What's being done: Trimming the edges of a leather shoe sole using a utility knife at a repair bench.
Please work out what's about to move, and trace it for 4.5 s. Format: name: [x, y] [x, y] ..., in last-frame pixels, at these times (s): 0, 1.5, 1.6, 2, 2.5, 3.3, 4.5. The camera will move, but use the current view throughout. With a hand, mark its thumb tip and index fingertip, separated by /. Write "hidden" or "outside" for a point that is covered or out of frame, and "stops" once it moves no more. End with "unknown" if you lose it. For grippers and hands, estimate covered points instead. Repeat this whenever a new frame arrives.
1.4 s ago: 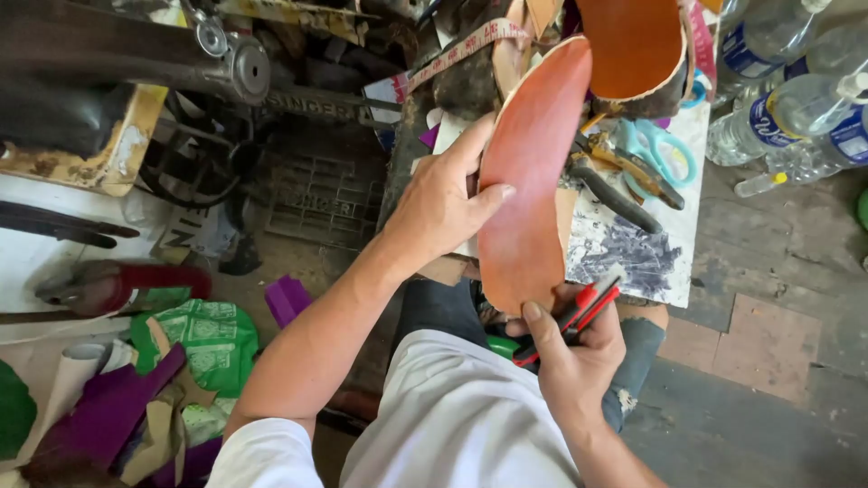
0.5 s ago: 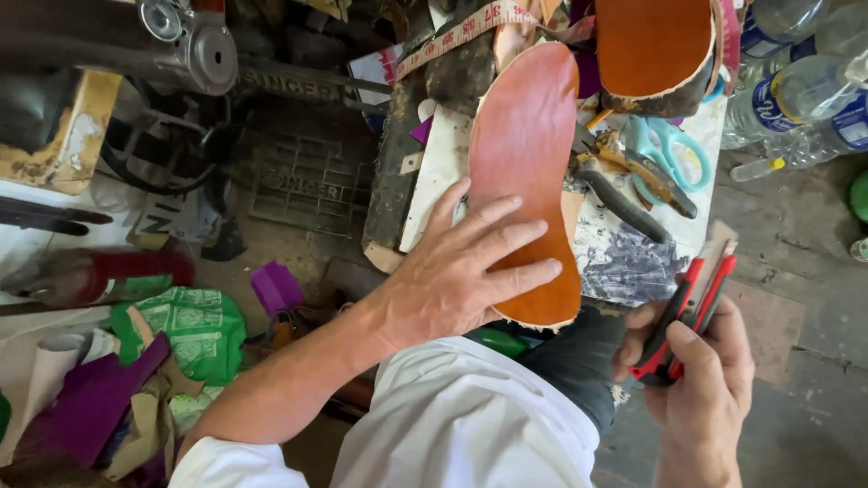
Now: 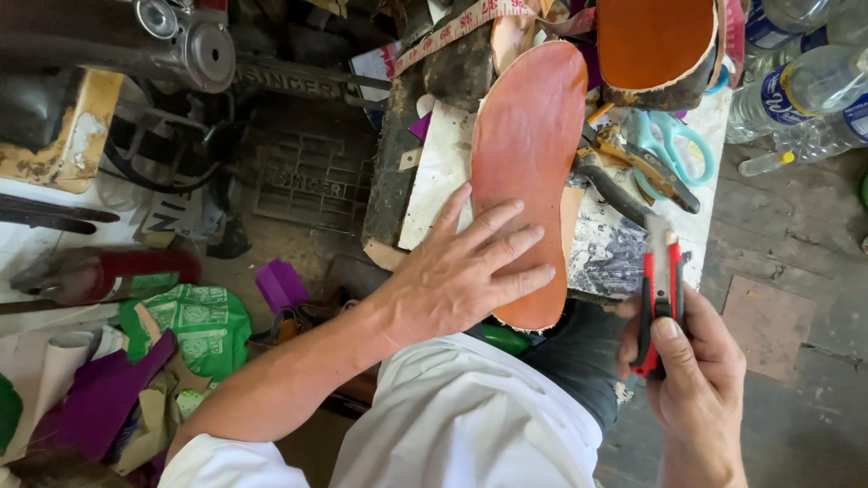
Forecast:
red and black utility knife: [659, 301] hidden [810, 315] [703, 265] [675, 258] [670, 257] [613, 292]
left hand: [507, 274]/[548, 270] [507, 264]/[540, 263] [508, 260]/[542, 263] [521, 261]/[547, 260] [521, 262]/[546, 258] [518, 263]/[542, 256] [519, 250]/[540, 239]

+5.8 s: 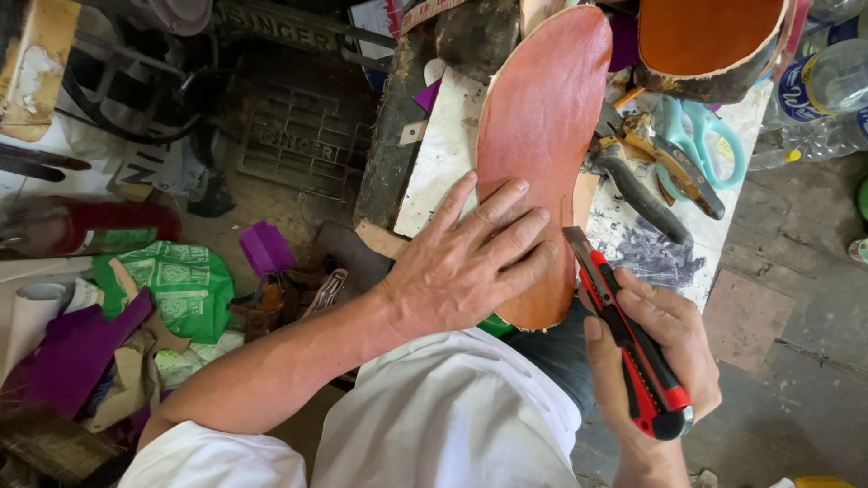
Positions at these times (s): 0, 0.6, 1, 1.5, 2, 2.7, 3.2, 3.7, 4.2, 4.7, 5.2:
brown leather shoe sole: [533, 168] [531, 168] [532, 167] [532, 167] [531, 170] [530, 169] [539, 183] [605, 175] [586, 207] [585, 194] [608, 220]
red and black utility knife: [631, 336] [644, 340] [659, 293] [656, 287] [635, 299] [654, 327] [843, 383] [679, 306] [648, 306] [658, 307] [659, 348]
left hand: [521, 250]/[545, 241] [522, 250]/[542, 242] [521, 250]/[540, 245] [521, 252]/[539, 245] [516, 251]/[545, 241] [515, 251]/[541, 240] [516, 307]/[545, 261] [457, 256]/[466, 166] [519, 260]/[554, 241] [521, 246]/[551, 215] [519, 263]/[557, 240]
right hand: [595, 317]/[625, 299] [606, 323]/[631, 302] [631, 280]/[665, 260] [624, 268]/[653, 253] [600, 277]/[621, 258] [610, 305]/[631, 287] [756, 312]/[734, 341] [606, 282]/[618, 267] [583, 290]/[583, 294] [589, 291]/[603, 285] [581, 332]/[598, 332]

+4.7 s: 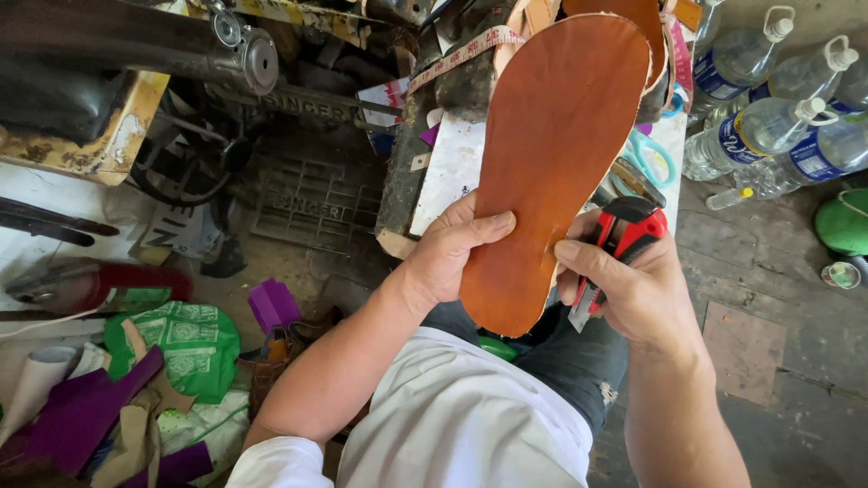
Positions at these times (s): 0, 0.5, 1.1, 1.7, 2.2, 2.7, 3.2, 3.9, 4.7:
brown leather shoe sole: [549, 176] [567, 189] [574, 170] [583, 174] [575, 177] [547, 338] [507, 267] [512, 253] [513, 244]
red and black utility knife: [614, 252] [618, 279] [730, 312] [706, 289] [737, 339] [634, 347] [583, 352] [597, 313] [648, 242]
left hand: [507, 220]/[528, 199] [507, 231]/[534, 214] [531, 211]/[549, 188] [538, 215]/[553, 196] [542, 218]/[558, 196] [476, 308]/[510, 293] [520, 160]/[536, 164] [538, 212]/[522, 185] [536, 249]/[528, 191]
right hand: [562, 247]/[573, 244] [559, 277]/[573, 276] [765, 300]/[747, 311] [698, 258]/[701, 276] [787, 350]/[744, 342] [600, 343]/[600, 336] [538, 339]/[553, 304] [561, 310]/[562, 302] [627, 231]/[640, 215]

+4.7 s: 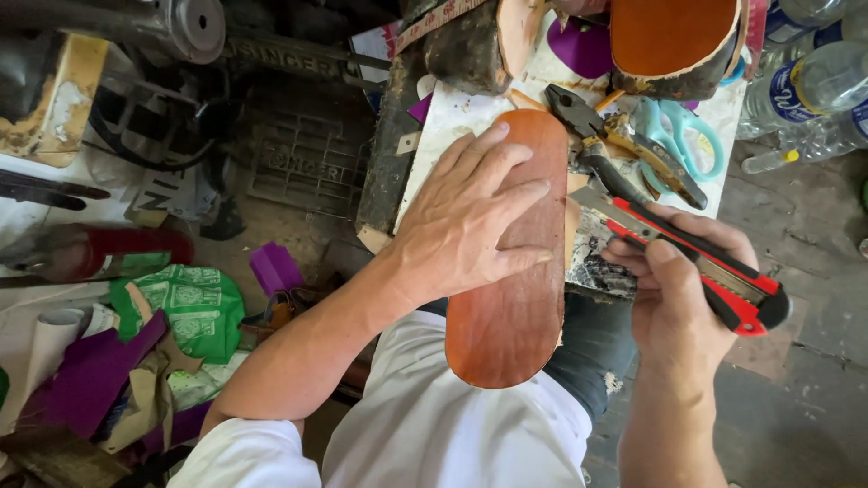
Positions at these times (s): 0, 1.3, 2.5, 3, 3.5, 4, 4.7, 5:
red and black utility knife: [685, 260] [623, 282] [616, 315] [617, 330] [622, 334] [658, 283] [641, 278] [627, 286]
left hand: [545, 257]/[539, 187] [539, 245]/[541, 202] [538, 244]/[539, 194] [543, 247]/[539, 191] [543, 245]/[539, 193] [541, 242]/[528, 205] stops
right hand: [660, 245]/[678, 224] [591, 254]/[614, 248] [586, 292]/[612, 283] [586, 307]/[614, 296] [590, 314]/[617, 302] [629, 262]/[661, 252] [610, 249]/[636, 242] [595, 260]/[620, 250]

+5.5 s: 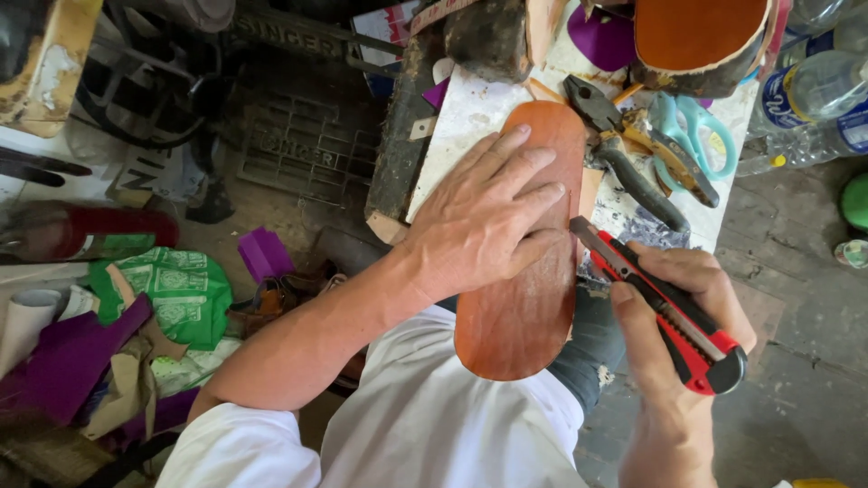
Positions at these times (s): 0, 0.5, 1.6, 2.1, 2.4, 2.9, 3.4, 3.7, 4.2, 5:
brown leather shoe sole: [525, 244] [521, 248] [590, 265] [580, 262] [576, 246] [585, 241] [587, 244] [582, 243] [584, 244] [596, 264]
red and black utility knife: [660, 308] [651, 319] [739, 278] [700, 270] [845, 329] outside [852, 391] [802, 395] [833, 401] [730, 316]
left hand: [552, 239]/[547, 198] [550, 241]/[544, 202] [564, 242]/[595, 181] [567, 232]/[601, 186] [575, 223]/[608, 159] [587, 217]/[607, 167] [591, 221]/[610, 170] [590, 216]/[607, 168] [594, 216]/[610, 167] [602, 231]/[622, 186]
right hand: [621, 285]/[647, 272] [622, 289]/[645, 283] [651, 272]/[656, 264] [640, 280]/[652, 286] [754, 290]/[826, 282] outside outside [864, 382]/[863, 393] outside [682, 281]/[688, 260]

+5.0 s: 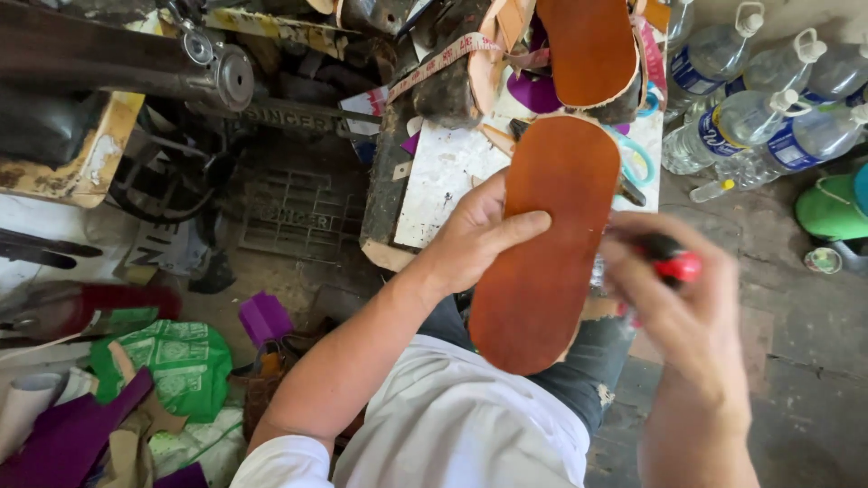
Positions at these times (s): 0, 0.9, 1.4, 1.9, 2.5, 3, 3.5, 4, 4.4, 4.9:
brown leather shoe sole: [547, 244] [545, 258] [611, 225] [688, 301] [553, 240] [551, 247] [543, 266] [534, 270] [575, 241] [543, 53]
red and black utility knife: [655, 268] [634, 261] [695, 258] [782, 282] [623, 288] [622, 297] [616, 308] [615, 305] [644, 298] [649, 310]
left hand: [544, 214]/[556, 182] [542, 219]/[560, 187] [562, 222]/[585, 200] [548, 226]/[558, 233] [507, 216]/[501, 158] [490, 188]/[500, 189] [498, 197]/[506, 174] [498, 179]/[513, 159] [516, 258]/[538, 200] [503, 146]/[515, 115]
right hand: [614, 247]/[616, 231] [585, 247]/[589, 245] [649, 235]/[661, 231] [744, 251]/[754, 244] [572, 275]/[586, 263] [569, 286]/[583, 273] [570, 302]/[581, 289] [573, 297]/[580, 291] [603, 281]/[614, 285] [639, 268]/[631, 272]

